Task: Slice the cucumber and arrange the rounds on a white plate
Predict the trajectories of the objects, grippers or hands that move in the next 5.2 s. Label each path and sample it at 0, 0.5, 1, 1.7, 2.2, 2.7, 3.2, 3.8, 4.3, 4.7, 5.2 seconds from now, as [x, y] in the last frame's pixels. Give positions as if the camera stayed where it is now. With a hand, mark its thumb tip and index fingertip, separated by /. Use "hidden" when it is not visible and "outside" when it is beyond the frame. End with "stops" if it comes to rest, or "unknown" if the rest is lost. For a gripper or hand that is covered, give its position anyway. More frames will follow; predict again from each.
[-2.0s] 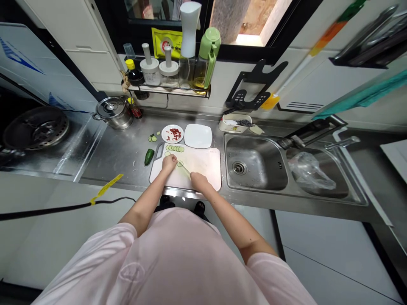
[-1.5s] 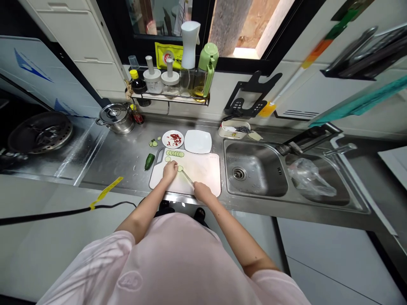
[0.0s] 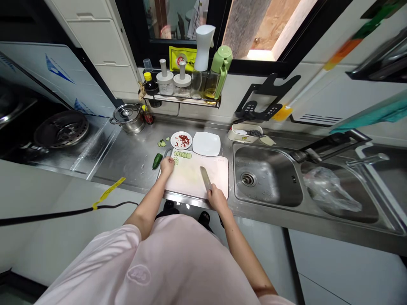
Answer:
kitchen knife: [207, 180] [206, 180] [206, 179] [207, 181] [208, 180] [204, 179] [198, 181] [198, 181] [196, 180] stops
cucumber slice: [189, 156] [189, 156] [189, 156] [189, 156] [190, 156] [189, 166] [188, 169] stops
left hand: [172, 162]/[174, 161] [171, 162]/[173, 160] [177, 159]/[177, 156] [189, 156]/[189, 153] [188, 156]/[189, 154] [187, 165]/[186, 164] stops
right hand: [211, 191]/[210, 190] [210, 190]/[210, 189] [210, 190]/[210, 189] [211, 191]/[211, 189] [211, 191]/[211, 189] [209, 190]/[208, 189] [206, 192]/[204, 190] [205, 193]/[203, 191] [205, 193]/[202, 190] [204, 189]/[200, 187] [203, 188]/[199, 186]

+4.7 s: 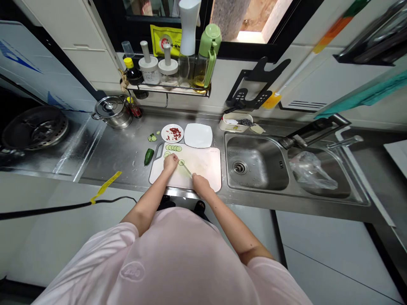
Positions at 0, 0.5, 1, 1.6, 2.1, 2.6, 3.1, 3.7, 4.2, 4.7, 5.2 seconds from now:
kitchen knife: [188, 171] [188, 171] [188, 170] [188, 170] [190, 173] [188, 170] [188, 170] [190, 173] [195, 176] stops

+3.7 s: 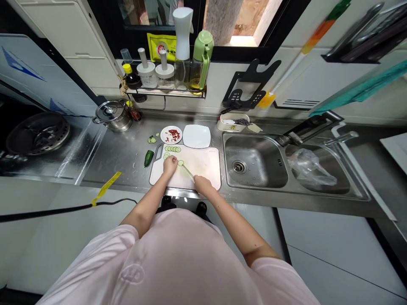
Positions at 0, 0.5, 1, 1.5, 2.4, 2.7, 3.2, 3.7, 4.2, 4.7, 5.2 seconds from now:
kitchen knife: [189, 173] [194, 175] [197, 173] [196, 173] [196, 173] [196, 173] [199, 172] [200, 173] [198, 171] [192, 173] [191, 174]
cucumber slice: [181, 163] [182, 163] [181, 163] [178, 162] [166, 160] [166, 159] [166, 159] [166, 159] [166, 159] [166, 159] hidden
cucumber slice: [178, 149] [178, 149] [178, 149] [178, 149] [178, 149] [178, 149] [178, 149] [179, 149] [181, 156] [182, 163] [181, 163]
left hand: [177, 161]/[177, 160] [180, 164]/[179, 159] [180, 163]/[180, 161] [175, 162]/[175, 162] [163, 160]/[164, 159] [162, 160]/[164, 158] [177, 152]/[177, 147] [178, 151]/[178, 147] [179, 157]/[178, 156] [179, 163]/[179, 161] [177, 162]/[178, 160]

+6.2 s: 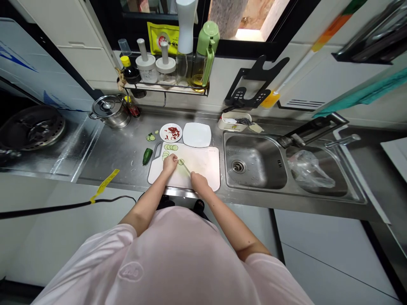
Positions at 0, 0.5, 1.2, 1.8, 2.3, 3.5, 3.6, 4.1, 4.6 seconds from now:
kitchen knife: [187, 169] [187, 169] [188, 169] [189, 171] [187, 169] [192, 174] [194, 174] stops
cucumber slice: [181, 162] [181, 162] [181, 162] [181, 162] [180, 162] [182, 162] [181, 161] [178, 164] [166, 161]
left hand: [177, 161]/[177, 159] [177, 161]/[177, 159] [177, 160]/[177, 159] [176, 161]/[177, 159] [177, 161]/[177, 158] [180, 163]/[180, 159] [180, 162]/[180, 160] [177, 163]/[176, 163] [163, 161]/[163, 160]
right hand: [195, 179]/[192, 178] [195, 178]/[192, 177] [196, 179]/[193, 178] [197, 181]/[194, 180] [195, 178]/[192, 177] [198, 184]/[198, 183] stops

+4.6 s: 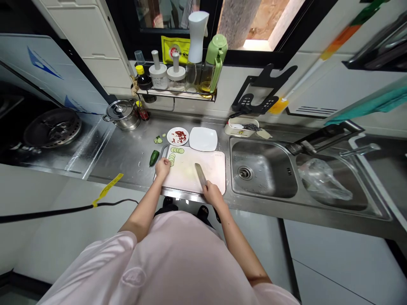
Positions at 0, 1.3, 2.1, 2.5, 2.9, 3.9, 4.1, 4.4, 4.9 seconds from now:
kitchen knife: [202, 176] [203, 175] [202, 175] [198, 177] [196, 177] [194, 176] stops
cucumber slice: [181, 151] [182, 151] [186, 158] [188, 166] stops
left hand: [169, 163]/[169, 163] [181, 152]/[181, 148] [182, 157]/[183, 156] [184, 166]/[185, 163] stops
right hand: [205, 186]/[205, 187] [207, 185]/[207, 186] [206, 185]/[206, 186] [203, 186]/[203, 187] [202, 187]/[202, 187] [202, 188]/[199, 186] [202, 186]/[199, 185] stops

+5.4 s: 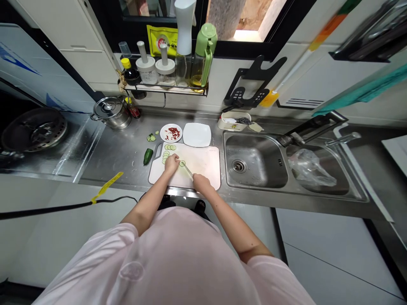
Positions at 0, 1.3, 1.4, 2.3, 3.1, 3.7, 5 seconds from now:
kitchen knife: [189, 171] [188, 170] [189, 171] [193, 174] [196, 173] stops
cucumber slice: [182, 164] [182, 163] [182, 163] [183, 162] [178, 164] [165, 164] hidden
left hand: [178, 161]/[178, 159] [178, 161]/[178, 159] [178, 161]/[178, 159] [180, 164]/[181, 160] [177, 164]/[176, 164] [162, 164]/[162, 163] [170, 151]/[168, 148]

